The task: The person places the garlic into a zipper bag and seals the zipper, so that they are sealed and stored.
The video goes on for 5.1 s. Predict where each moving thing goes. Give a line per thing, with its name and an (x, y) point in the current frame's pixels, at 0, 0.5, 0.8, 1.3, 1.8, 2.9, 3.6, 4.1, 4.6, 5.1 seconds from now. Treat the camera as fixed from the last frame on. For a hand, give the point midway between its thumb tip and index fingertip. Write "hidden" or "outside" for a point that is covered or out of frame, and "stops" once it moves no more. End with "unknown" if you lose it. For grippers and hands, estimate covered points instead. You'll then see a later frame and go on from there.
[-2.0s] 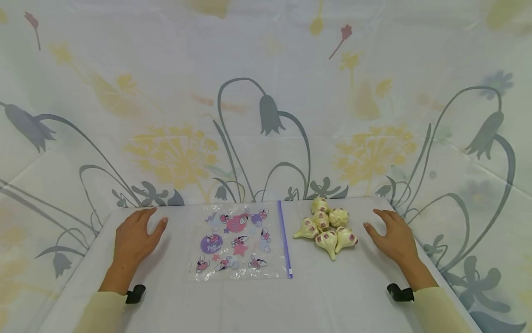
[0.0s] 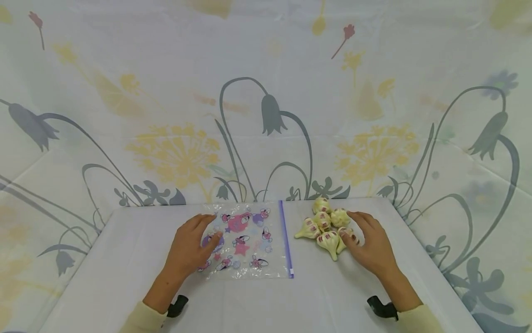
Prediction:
left hand: (221, 225) (237, 234) (245, 241) (257, 254) (265, 260) (260, 264) (256, 266) (255, 264) (262, 263) (275, 262)
right hand: (346, 223) (334, 227) (329, 232) (315, 240) (301, 243) (290, 244) (283, 238) stops

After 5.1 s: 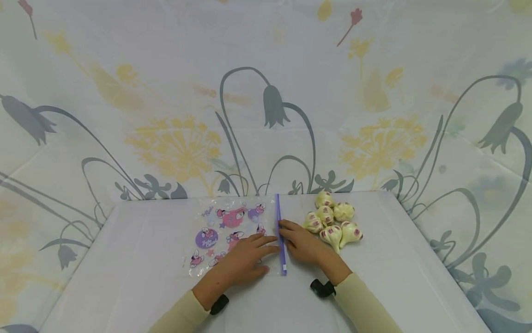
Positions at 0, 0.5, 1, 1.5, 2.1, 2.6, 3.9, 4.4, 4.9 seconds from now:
right hand: (284, 234) (284, 234) (282, 234) (282, 233) (282, 233) (283, 236) (325, 231) (328, 233) (328, 235)

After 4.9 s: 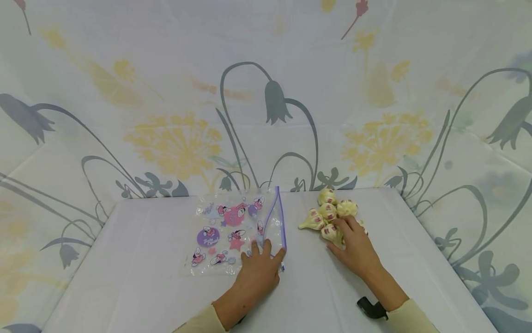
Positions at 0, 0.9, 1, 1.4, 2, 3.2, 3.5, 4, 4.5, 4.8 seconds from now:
garlic bulb with purple streaks: (331, 232) (329, 233) (329, 233) (325, 233) (312, 230) (286, 229) (282, 227) (277, 222) (274, 219) (272, 217)
right hand: (331, 233) (333, 233) (333, 233) (330, 232) (316, 230) (289, 228) (285, 225) (282, 221) (278, 217) (276, 215)

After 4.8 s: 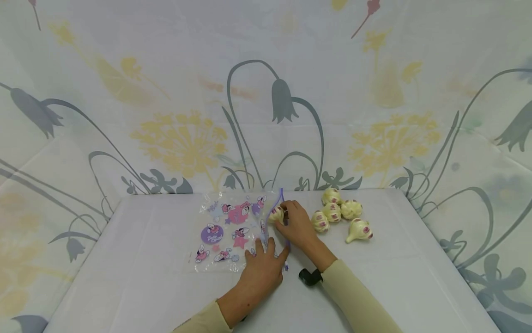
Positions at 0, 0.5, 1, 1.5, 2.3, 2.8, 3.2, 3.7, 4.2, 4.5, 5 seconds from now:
garlic bulb with purple streaks: (276, 216) (271, 212) (266, 206) stops
right hand: (280, 214) (277, 210) (276, 207) (277, 207) (284, 212) (297, 217) (308, 219) (319, 219) (317, 220) (314, 222) (312, 223)

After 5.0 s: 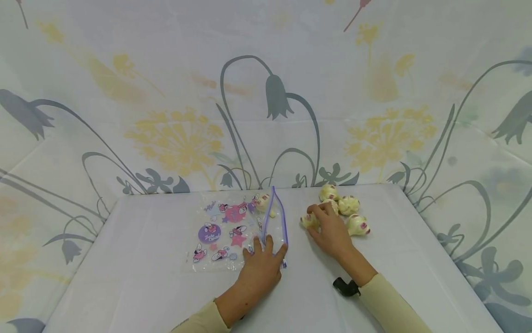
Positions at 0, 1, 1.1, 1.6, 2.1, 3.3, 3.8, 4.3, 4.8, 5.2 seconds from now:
garlic bulb with purple streaks: (308, 220) (298, 216) (297, 216) (291, 216) (283, 214) (270, 210) (265, 207) (260, 204) stops
right hand: (310, 220) (302, 216) (301, 217) (293, 217) (287, 213) (276, 210) (274, 209) (273, 208) (276, 209) (282, 209)

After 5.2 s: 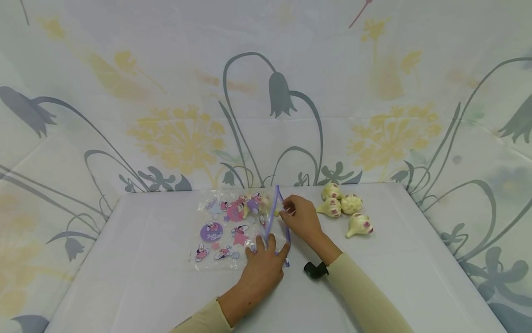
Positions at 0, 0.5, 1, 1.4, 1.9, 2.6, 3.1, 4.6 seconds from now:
right hand: (284, 208) (296, 212) (311, 218) (327, 219) (352, 217) (372, 214) (367, 219) (359, 221)

